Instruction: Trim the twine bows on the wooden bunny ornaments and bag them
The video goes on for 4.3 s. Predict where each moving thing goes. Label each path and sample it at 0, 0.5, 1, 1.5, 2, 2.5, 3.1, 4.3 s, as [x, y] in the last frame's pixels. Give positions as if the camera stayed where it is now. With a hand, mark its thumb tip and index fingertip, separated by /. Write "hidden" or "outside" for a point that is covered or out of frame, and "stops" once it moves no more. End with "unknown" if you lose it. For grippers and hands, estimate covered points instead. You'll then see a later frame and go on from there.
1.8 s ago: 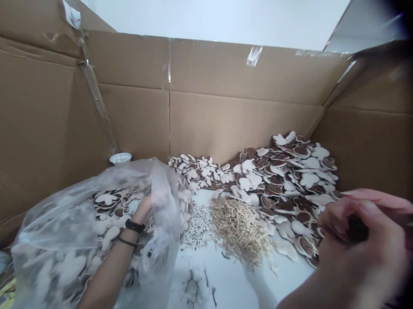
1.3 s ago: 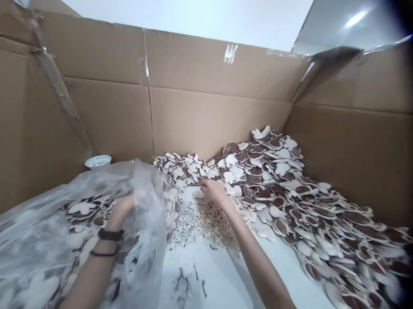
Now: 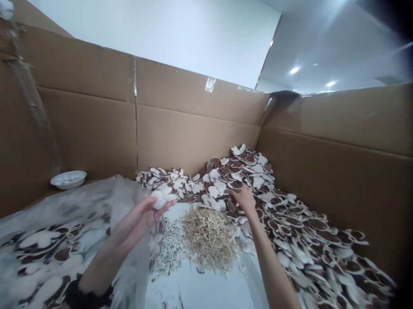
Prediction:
brown and white bunny ornament with twine bow: [163, 197] [173, 208] [175, 206] [177, 209] [174, 207] [172, 211] [174, 211] hidden
small dark thread snips: [235, 190] [221, 196] [195, 210] [193, 217] [185, 217] [192, 219] [193, 219] hidden
left hand: [157, 196]/[161, 199] [167, 214]/[172, 201] [170, 209]/[174, 211] [174, 215]/[176, 224] [177, 219]/[172, 229] [175, 219]/[173, 233] [179, 225]/[171, 237] unknown
right hand: [229, 186]/[232, 183] [193, 195]/[189, 210] [183, 202]/[189, 214] [184, 215]/[191, 224] [169, 220]/[181, 219] [179, 208]/[186, 224] [184, 206]/[183, 225] [280, 202]/[270, 208]

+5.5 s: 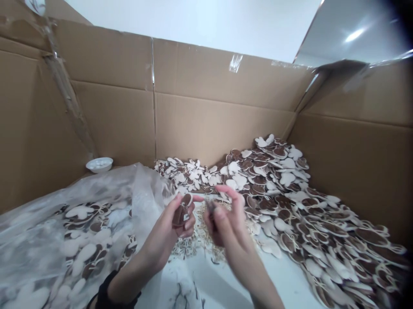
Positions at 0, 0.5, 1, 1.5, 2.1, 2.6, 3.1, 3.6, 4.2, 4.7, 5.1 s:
brown and white bunny ornament with twine bow: [182, 212] [176, 204] [180, 207] [180, 208] [180, 208] [178, 210] [196, 212] [197, 229] [199, 227] [196, 233] [193, 240]
small dark thread snips: [210, 212] [183, 213] [188, 219] [189, 219] [188, 218] [199, 216] [223, 215] [228, 229] [229, 237] [219, 240] [211, 225]
left hand: [183, 194]/[198, 204] [171, 193]/[183, 181] [174, 199]/[188, 185] [177, 202]/[186, 188] [176, 198]/[187, 183] [173, 197]/[182, 185] [190, 215]/[202, 214] [201, 252]/[197, 216] [191, 214]/[192, 221] [194, 223]/[193, 237] [185, 215]/[191, 227]
right hand: [219, 202]/[214, 188] [193, 211]/[187, 199] [194, 207]/[194, 201] [193, 204]/[191, 202] [191, 202]/[192, 204] [179, 213]/[185, 218] [196, 215]/[202, 215] [217, 223]/[204, 227] [218, 220]/[206, 230] [208, 226]/[197, 232] [191, 223]/[199, 237]

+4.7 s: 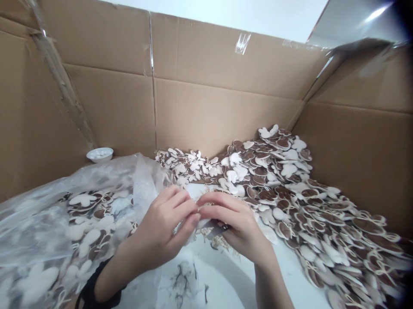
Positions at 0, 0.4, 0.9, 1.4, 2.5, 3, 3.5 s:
brown and white bunny ornament with twine bow: [197, 221] [193, 227] [204, 199] [211, 199] [195, 208] [196, 200] [191, 198]
small dark thread snips: [219, 227] [211, 213] [226, 198] [233, 196] [220, 211] [218, 206] [216, 205]
left hand: [195, 211]/[193, 224] [186, 203]/[191, 215] [197, 219]/[201, 237] [193, 278]/[197, 244] [171, 203]/[180, 205] unknown
right hand: [209, 214]/[198, 220] [191, 211]/[200, 224] [209, 185]/[211, 198] [214, 188]/[222, 203] [193, 217]/[203, 213] [196, 203]/[202, 194] [195, 205]/[202, 199]

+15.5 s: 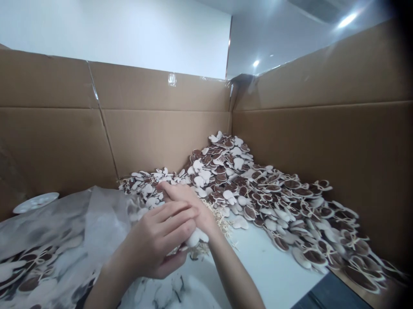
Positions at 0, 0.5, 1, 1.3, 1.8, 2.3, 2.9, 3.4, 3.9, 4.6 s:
small dark thread snips: hidden hidden hidden hidden hidden [196, 218] [215, 190] [197, 201] [201, 192] [188, 199]
brown and white bunny ornament with twine bow: [194, 239] [199, 264] [213, 283] [210, 276] [214, 271] hidden hidden hidden hidden [132, 193]
left hand: [182, 242]/[195, 231] [187, 280]/[197, 256] [193, 274]/[202, 268] [195, 295]/[204, 267] [196, 278]/[204, 262] [195, 280]/[191, 303] unknown
right hand: [166, 196]/[157, 196] [169, 202]/[158, 202] [174, 200]/[162, 198] [175, 200]/[162, 198] unknown

